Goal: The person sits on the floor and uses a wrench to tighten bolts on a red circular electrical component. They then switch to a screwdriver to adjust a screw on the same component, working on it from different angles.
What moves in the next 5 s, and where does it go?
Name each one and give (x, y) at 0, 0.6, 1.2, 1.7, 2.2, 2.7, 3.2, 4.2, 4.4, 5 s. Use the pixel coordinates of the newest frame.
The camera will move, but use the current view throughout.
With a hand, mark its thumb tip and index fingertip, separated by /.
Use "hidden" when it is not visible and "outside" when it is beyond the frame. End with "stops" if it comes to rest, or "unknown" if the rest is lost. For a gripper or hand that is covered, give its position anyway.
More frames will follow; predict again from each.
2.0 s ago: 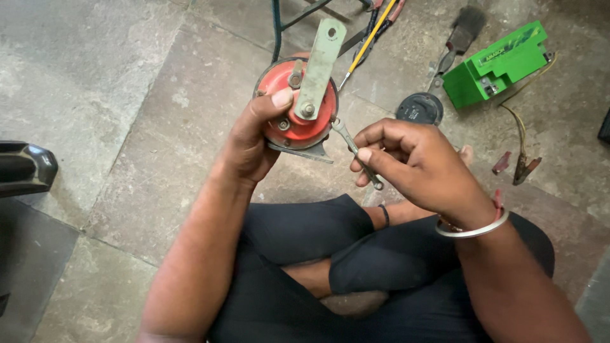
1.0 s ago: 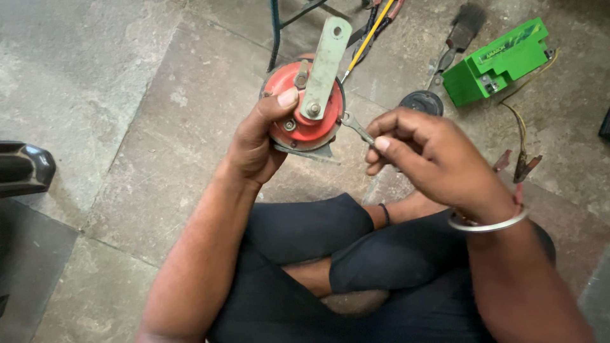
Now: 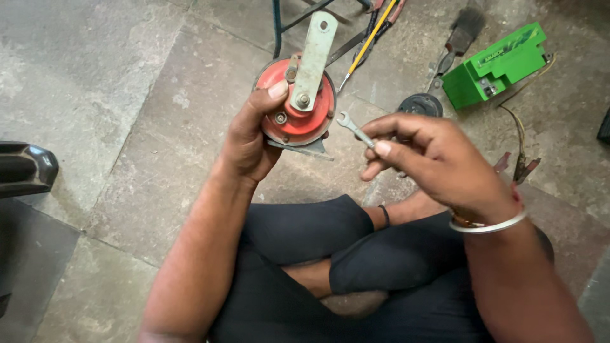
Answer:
red horn with metal bracket: (296, 102) (312, 120) (301, 107) (296, 104) (299, 106) (292, 102) (301, 111) (307, 115) (290, 100) (307, 113)
small silver wrench: (372, 144) (379, 146) (351, 157) (371, 145) (356, 153) (360, 144) (377, 140) (386, 141) (368, 140) (386, 138)
left hand: (279, 86)/(310, 63) (302, 102)/(330, 93) (290, 96)/(319, 73) (283, 91)/(309, 72) (286, 94)/(316, 74) (273, 85)/(303, 65) (287, 102)/(311, 69) (300, 109)/(324, 77) (271, 86)/(304, 68) (300, 108)/(318, 76)
right hand: (381, 147)/(365, 133) (379, 148)/(367, 137) (357, 159)/(344, 145) (377, 148)/(363, 137) (362, 151)/(351, 139) (367, 150)/(354, 132) (380, 141)/(365, 127) (394, 142)/(376, 128) (375, 146)/(360, 129) (396, 139)/(380, 128)

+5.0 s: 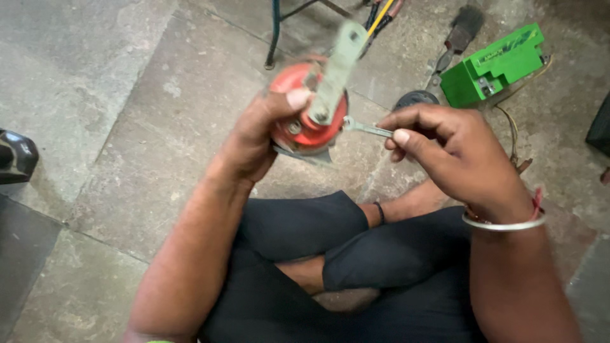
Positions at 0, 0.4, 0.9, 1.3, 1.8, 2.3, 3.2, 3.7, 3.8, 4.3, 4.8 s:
red horn with metal bracket: (309, 107) (297, 92) (308, 106) (306, 109) (300, 97) (316, 121) (332, 121) (328, 120) (329, 119) (327, 115) (310, 98)
small silver wrench: (388, 134) (353, 142) (372, 148) (374, 152) (356, 153) (387, 136) (399, 117) (395, 117) (395, 116) (385, 108) (367, 145)
left hand: (303, 101)/(320, 68) (282, 83)/(309, 57) (296, 88)/(325, 80) (296, 97)/(327, 81) (284, 84)/(309, 63) (312, 105)/(335, 88) (318, 88)/(342, 97) (315, 86)/(341, 97) (315, 85)/(341, 95) (317, 85)/(339, 94) (294, 82)/(317, 55)
right hand: (398, 135)/(383, 124) (362, 150)/(345, 134) (380, 153)/(367, 147) (382, 153)/(368, 149) (365, 157)/(351, 152) (394, 138)/(387, 131) (359, 136)/(364, 127) (361, 132)/(364, 125) (361, 132)/(363, 123) (379, 120)/(364, 121) (367, 139)/(356, 144)

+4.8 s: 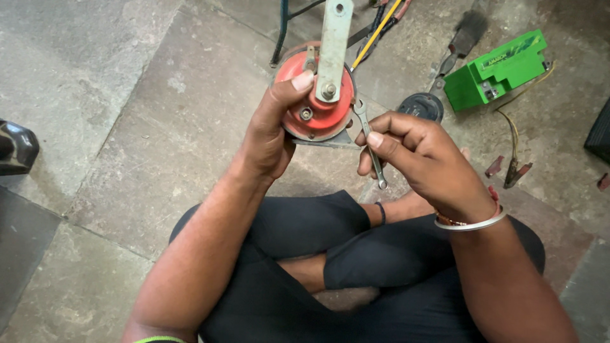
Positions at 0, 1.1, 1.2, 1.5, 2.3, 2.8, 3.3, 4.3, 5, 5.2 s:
red horn with metal bracket: (316, 96) (316, 122) (310, 110) (311, 102) (308, 104) (315, 118) (310, 105) (315, 105) stops
small silver wrench: (371, 144) (391, 157) (386, 153) (365, 156) (370, 157) (383, 148) (358, 159) (357, 161) (366, 159) (361, 162)
left hand: (301, 79)/(324, 53) (311, 105)/(340, 92) (301, 92)/(329, 81) (299, 91)/(329, 73) (295, 90)/(326, 72) (313, 104)/(338, 90) (300, 90)/(328, 74) (305, 90)/(330, 80) (303, 85)/(332, 89) (306, 90)/(332, 88)
right hand: (371, 138)/(359, 143) (393, 156)/(386, 152) (391, 154)/(382, 153) (367, 155)/(358, 153) (373, 155)/(364, 152) (379, 151)/(370, 145) (363, 156)/(354, 154) (361, 155)/(351, 153) (373, 156)/(362, 153) (367, 157)/(356, 152)

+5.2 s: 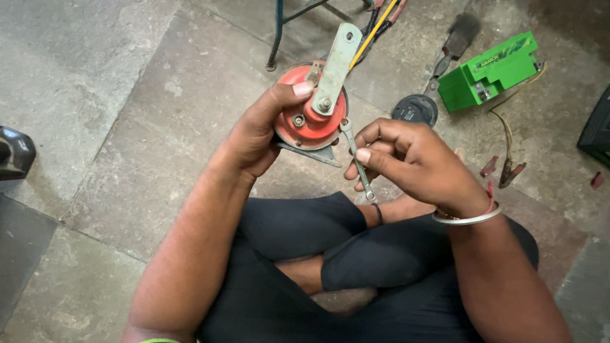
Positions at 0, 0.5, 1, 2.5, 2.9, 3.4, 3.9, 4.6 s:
red horn with metal bracket: (312, 107) (315, 117) (311, 106) (311, 112) (323, 115) stops
small silver wrench: (357, 160) (378, 155) (362, 160) (408, 112) (397, 120) (398, 121) (393, 122) (387, 122)
left hand: (302, 88)/(328, 87) (306, 91)/(336, 93) (297, 83)/(327, 82) (301, 89)/(332, 88) (311, 87)/(341, 91) (310, 87)/(340, 94) (311, 84)/(338, 91) (313, 83)/(337, 89)
right hand: (363, 156)/(352, 151) (383, 151)/(372, 150) (372, 157)/(361, 154) (409, 110)/(399, 102) (351, 138)/(364, 129) (356, 138)/(364, 122) (359, 130)/(361, 116) (358, 127)/(360, 115)

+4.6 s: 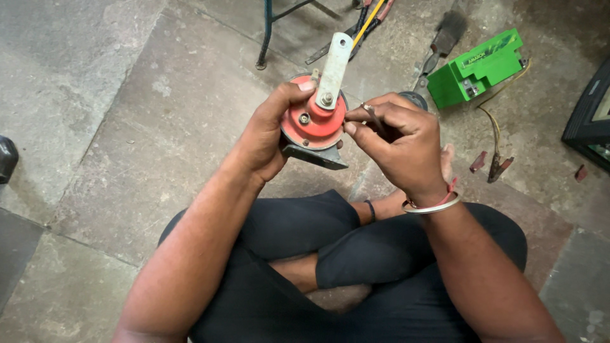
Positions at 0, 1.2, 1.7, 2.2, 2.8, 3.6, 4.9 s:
red horn with metal bracket: (315, 112) (315, 113) (322, 122) (338, 140) (315, 102) (318, 104) (297, 111)
small silver wrench: (377, 122) (372, 116) (419, 89) (513, 83) (489, 57) (328, 174) (321, 176)
left hand: (303, 84)/(328, 90) (302, 83)/(326, 88) (304, 85)/(339, 98) (313, 115)/(372, 98) (305, 73)/(326, 76) (292, 102)/(312, 77) (273, 112)/(287, 72)
right hand: (349, 127)/(351, 115) (353, 124)/(358, 118) (391, 112)/(388, 107) (463, 103)/(466, 87) (482, 58)/(488, 55) (330, 164)/(319, 163) (324, 168)/(313, 169)

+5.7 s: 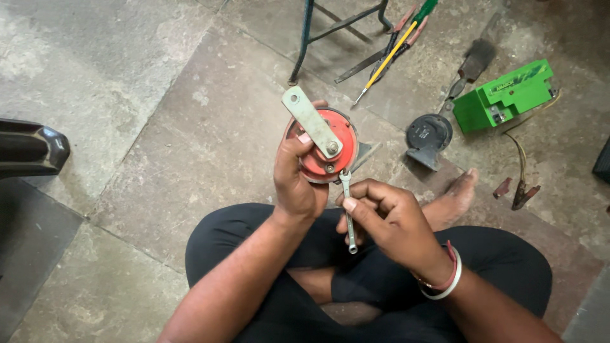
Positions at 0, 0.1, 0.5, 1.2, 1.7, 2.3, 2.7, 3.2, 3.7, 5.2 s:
red horn with metal bracket: (322, 144) (322, 144) (325, 146) (326, 153) (328, 154) (338, 157) (326, 150) (313, 137) (316, 137) (327, 148)
small silver wrench: (349, 211) (352, 214) (360, 209) (355, 212) (353, 212) (371, 209) (364, 197) (355, 202) (352, 201) (353, 206)
left hand: (302, 138)/(319, 103) (302, 137)/(322, 105) (305, 134)/(326, 106) (309, 131)/(333, 121) (315, 131)/(344, 126) (327, 132)/(346, 134) (310, 125)/(337, 119) (292, 126)/(311, 99) (303, 137)/(310, 97) (311, 129)/(336, 120)
right hand: (349, 204)/(339, 202) (350, 204)/(340, 204) (358, 202)/(347, 199) (348, 206)/(338, 201) (346, 211)/(336, 210) (368, 205)/(361, 215) (366, 196)/(361, 207) (356, 195)/(346, 206) (352, 194)/(342, 204) (353, 205)/(342, 212)

